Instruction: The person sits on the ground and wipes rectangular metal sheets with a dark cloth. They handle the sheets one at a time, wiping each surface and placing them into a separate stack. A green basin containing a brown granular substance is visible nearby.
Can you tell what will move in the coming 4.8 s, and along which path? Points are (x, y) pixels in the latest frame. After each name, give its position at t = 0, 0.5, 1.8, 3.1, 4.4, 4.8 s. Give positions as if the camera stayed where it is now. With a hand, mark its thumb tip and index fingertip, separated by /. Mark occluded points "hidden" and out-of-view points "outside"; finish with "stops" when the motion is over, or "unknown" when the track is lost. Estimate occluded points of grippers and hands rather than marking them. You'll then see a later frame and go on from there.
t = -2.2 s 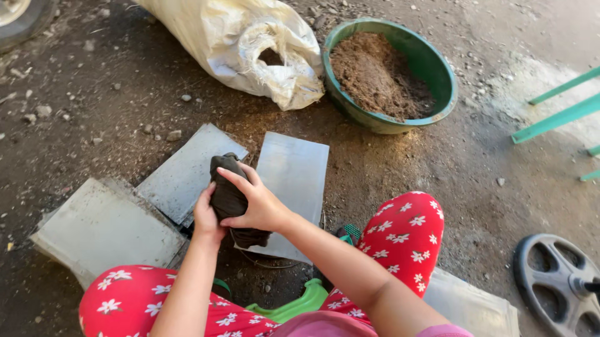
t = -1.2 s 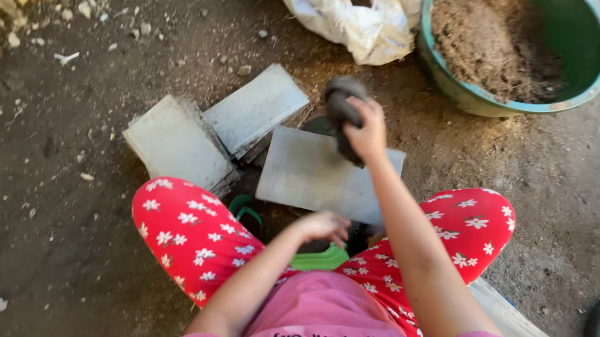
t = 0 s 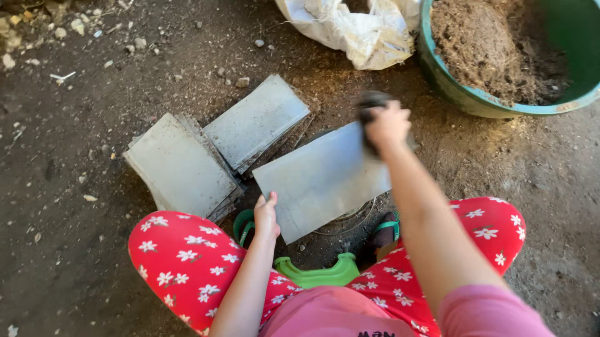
dark cloth: (375, 122) (296, 181) (421, 137) (424, 92) (336, 170) (336, 170)
rectangular metal sheet: (326, 182) (328, 170) (318, 165) (323, 137) (299, 52) (557, 169)
left hand: (273, 190)/(275, 185) (272, 185)/(274, 176) (252, 176)/(261, 174) (259, 170)/(259, 172) (247, 128)/(250, 120) (361, 194)/(374, 165)
right hand: (372, 122)/(369, 112) (295, 206)/(282, 184) (412, 140)/(414, 118) (424, 96)/(423, 78) (338, 162)/(349, 136) (560, 210)/(562, 194)

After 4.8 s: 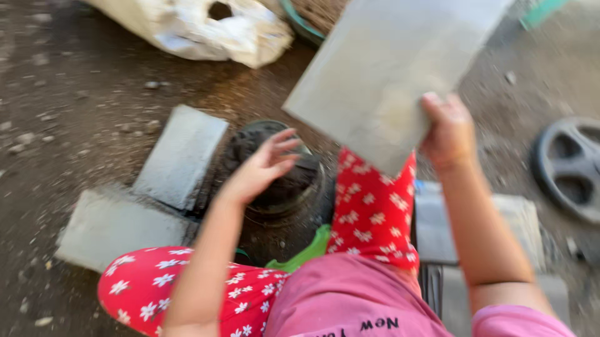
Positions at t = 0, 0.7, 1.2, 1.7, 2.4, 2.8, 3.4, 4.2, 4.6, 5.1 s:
dark cloth: (270, 168) (270, 168) (270, 168) (270, 168) (270, 168) (270, 168) (270, 168) (270, 168) (271, 127) (223, 184)
rectangular metal sheet: (398, 66) (510, 321) (457, 290) hidden hidden hidden hidden hidden hidden hidden
rectangular metal sheet: (122, 234) (122, 234) (122, 234) (122, 234) (122, 234) (130, 224) (134, 215) (115, 219) (159, 170) (256, 143)
left hand: (287, 165)/(288, 137) (186, 196)/(179, 184) (170, 200)/(151, 193) (159, 259)/(148, 274) (176, 253)/(159, 281) (179, 243)/(163, 271) (185, 190)/(185, 188) (138, 212)/(140, 213) (163, 218)/(160, 215) (231, 204)/(231, 195)
right hand: (428, 97)/(425, 85) outside (476, 164)/(484, 145) (240, 171)/(233, 156) (247, 170)/(241, 156) (245, 170)/(239, 156) (247, 171)/(240, 158) (261, 178)/(245, 160) (274, 119)/(261, 108) (229, 204)/(207, 201)

